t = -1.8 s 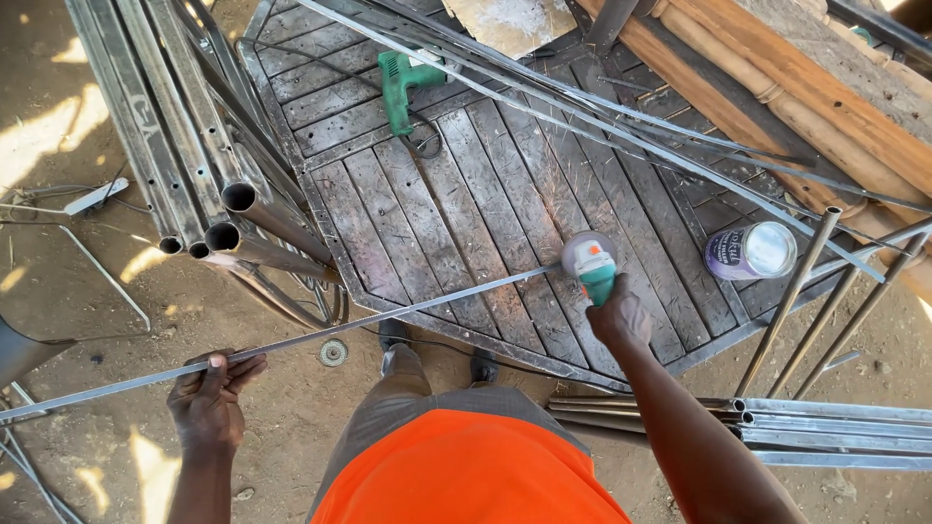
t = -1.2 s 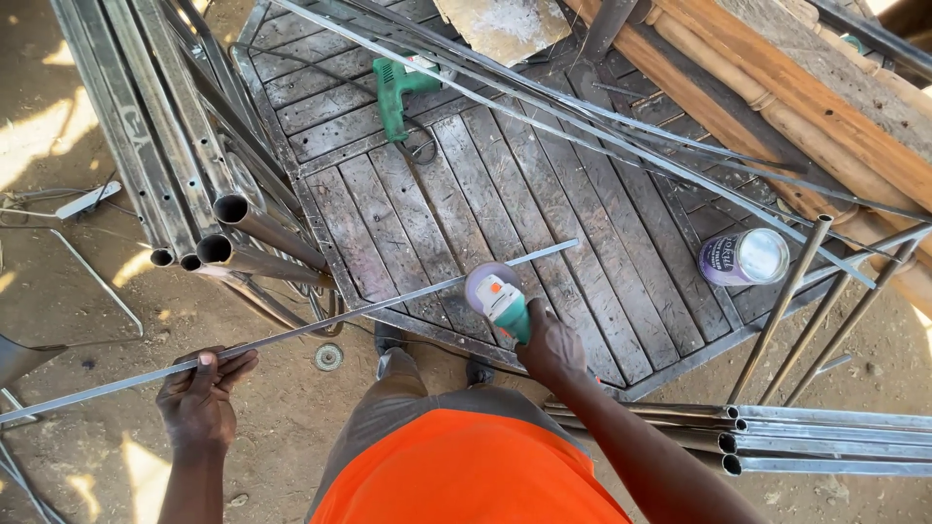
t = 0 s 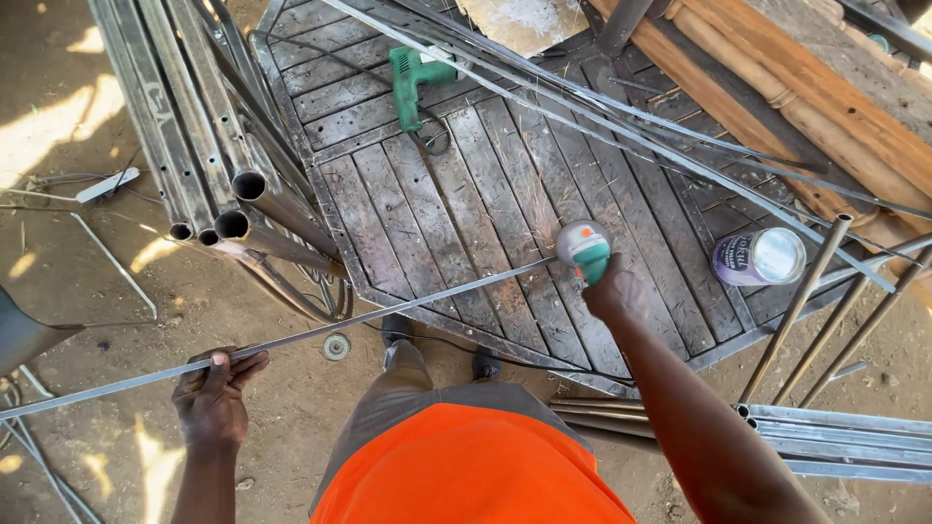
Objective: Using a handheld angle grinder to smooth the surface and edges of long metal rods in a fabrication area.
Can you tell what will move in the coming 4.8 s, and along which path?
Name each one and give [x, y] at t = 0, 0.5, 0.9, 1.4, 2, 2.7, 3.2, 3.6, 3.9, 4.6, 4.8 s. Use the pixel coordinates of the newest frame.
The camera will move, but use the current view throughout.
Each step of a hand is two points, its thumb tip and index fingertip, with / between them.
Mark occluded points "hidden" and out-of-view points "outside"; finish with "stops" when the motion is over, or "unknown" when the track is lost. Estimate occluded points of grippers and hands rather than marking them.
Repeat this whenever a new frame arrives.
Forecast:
teal and grey angle grinder: [588, 255] [518, 273] [543, 285] [535, 289] [556, 304] [500, 309] [493, 303] [499, 288] [423, 319] [473, 320] [534, 304]
long thin flat metal rod: [284, 341] [293, 343] [289, 351] [287, 354] [290, 358] [285, 363] [287, 370] [284, 366] [283, 363] [287, 354] [288, 354]
left hand: [221, 357]/[228, 356] [210, 361]/[215, 364] [205, 373]/[212, 369] [209, 374]/[216, 371] [217, 376]/[222, 373] [215, 384]/[221, 381] [214, 393]/[222, 387] [213, 389]/[222, 384] [213, 381]/[221, 377] [214, 367]/[216, 369] [215, 370]/[218, 371]
right hand: [589, 291]/[609, 262] [545, 312]/[547, 281] [559, 328]/[570, 291] [545, 333]/[559, 299] [564, 347]/[579, 318] [523, 354]/[531, 319] [522, 341]/[525, 297] [523, 326]/[524, 287] [458, 353]/[459, 315] [493, 364]/[505, 330] [550, 348]/[560, 321]

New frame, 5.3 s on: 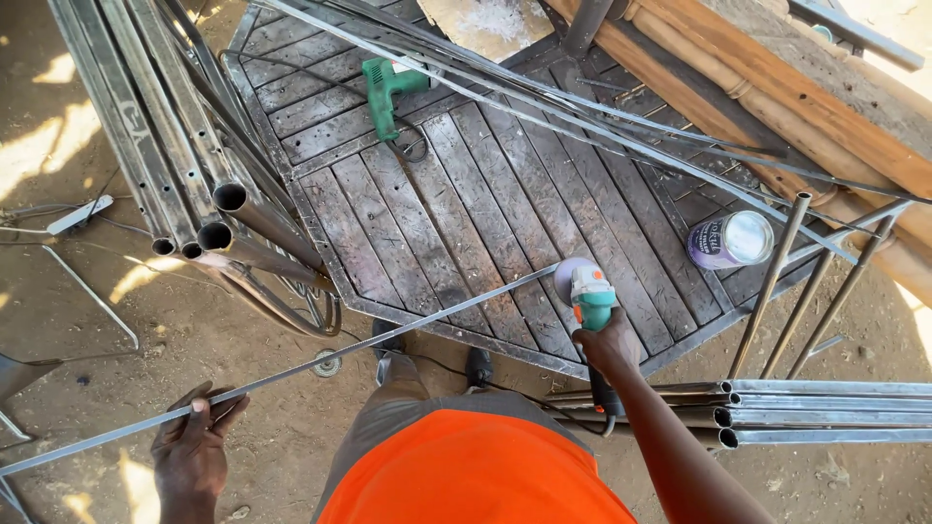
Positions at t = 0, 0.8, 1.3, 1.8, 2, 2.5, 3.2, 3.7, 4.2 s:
teal and grey angle grinder: [591, 298] [586, 318] [572, 301] [566, 296] [573, 301] [573, 292] [565, 289] stops
long thin flat metal rod: [284, 374] [314, 389] [319, 389] [322, 392] [332, 387] [337, 380] [339, 382] [342, 381] [347, 377]
left hand: [200, 404]/[207, 390] [145, 483]/[174, 452] [149, 496]/[188, 468] [178, 483]/[207, 456] [181, 479]/[214, 454] [182, 472]/[213, 450] stops
right hand: [574, 336]/[602, 314] [563, 353]/[587, 338] [555, 339]/[582, 313] [558, 334]/[583, 300] [561, 337]/[583, 309] [559, 327]/[586, 303] [556, 328]/[580, 301] stops

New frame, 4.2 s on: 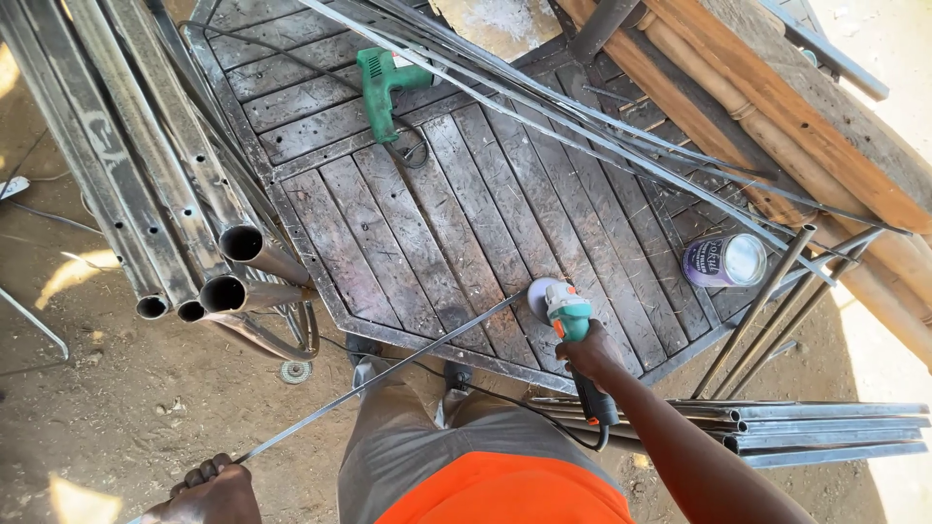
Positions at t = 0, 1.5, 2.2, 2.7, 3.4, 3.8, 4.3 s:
teal and grey angle grinder: [568, 314] [568, 297] [484, 326] [536, 297] [481, 329] [489, 319] [567, 289]
long thin flat metal rod: [332, 403] [297, 401] [283, 415] [276, 426] [282, 420] [280, 426] [289, 423]
left hand: [150, 521]/[184, 498] [99, 521]/[141, 498] [100, 520]/[148, 500] outside/[152, 509] outside/[148, 509] outside/[149, 512] outside/[152, 512]
right hand: [557, 353]/[580, 324] [565, 336]/[588, 306] [507, 363]/[513, 325] [548, 340]/[562, 306] [508, 366]/[508, 323] [515, 360]/[517, 323] [570, 331]/[590, 301]

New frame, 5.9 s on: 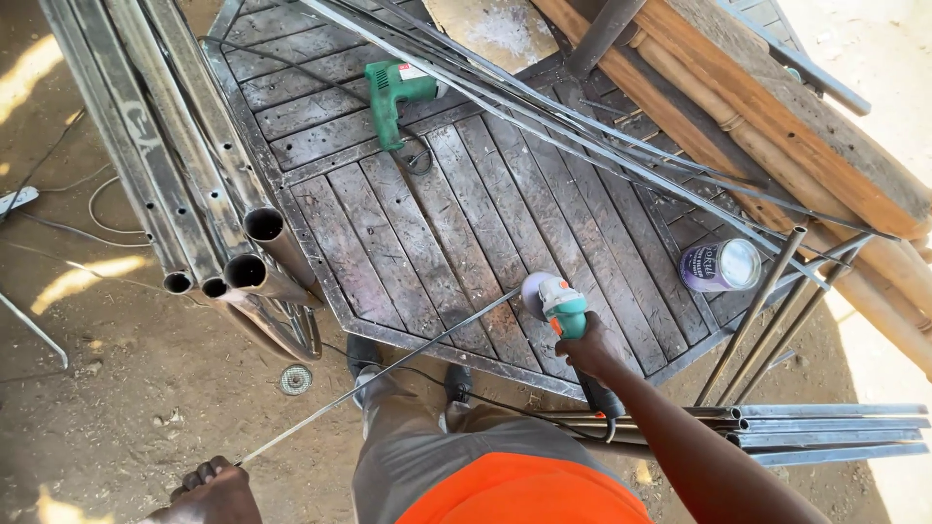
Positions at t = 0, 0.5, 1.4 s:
teal and grey angle grinder: [564, 309] [557, 320] [455, 367]
long thin flat metal rod: [311, 416] [333, 400] [317, 410]
right hand: [555, 351]/[570, 327] [555, 363]/[569, 327] [477, 407]/[482, 360]

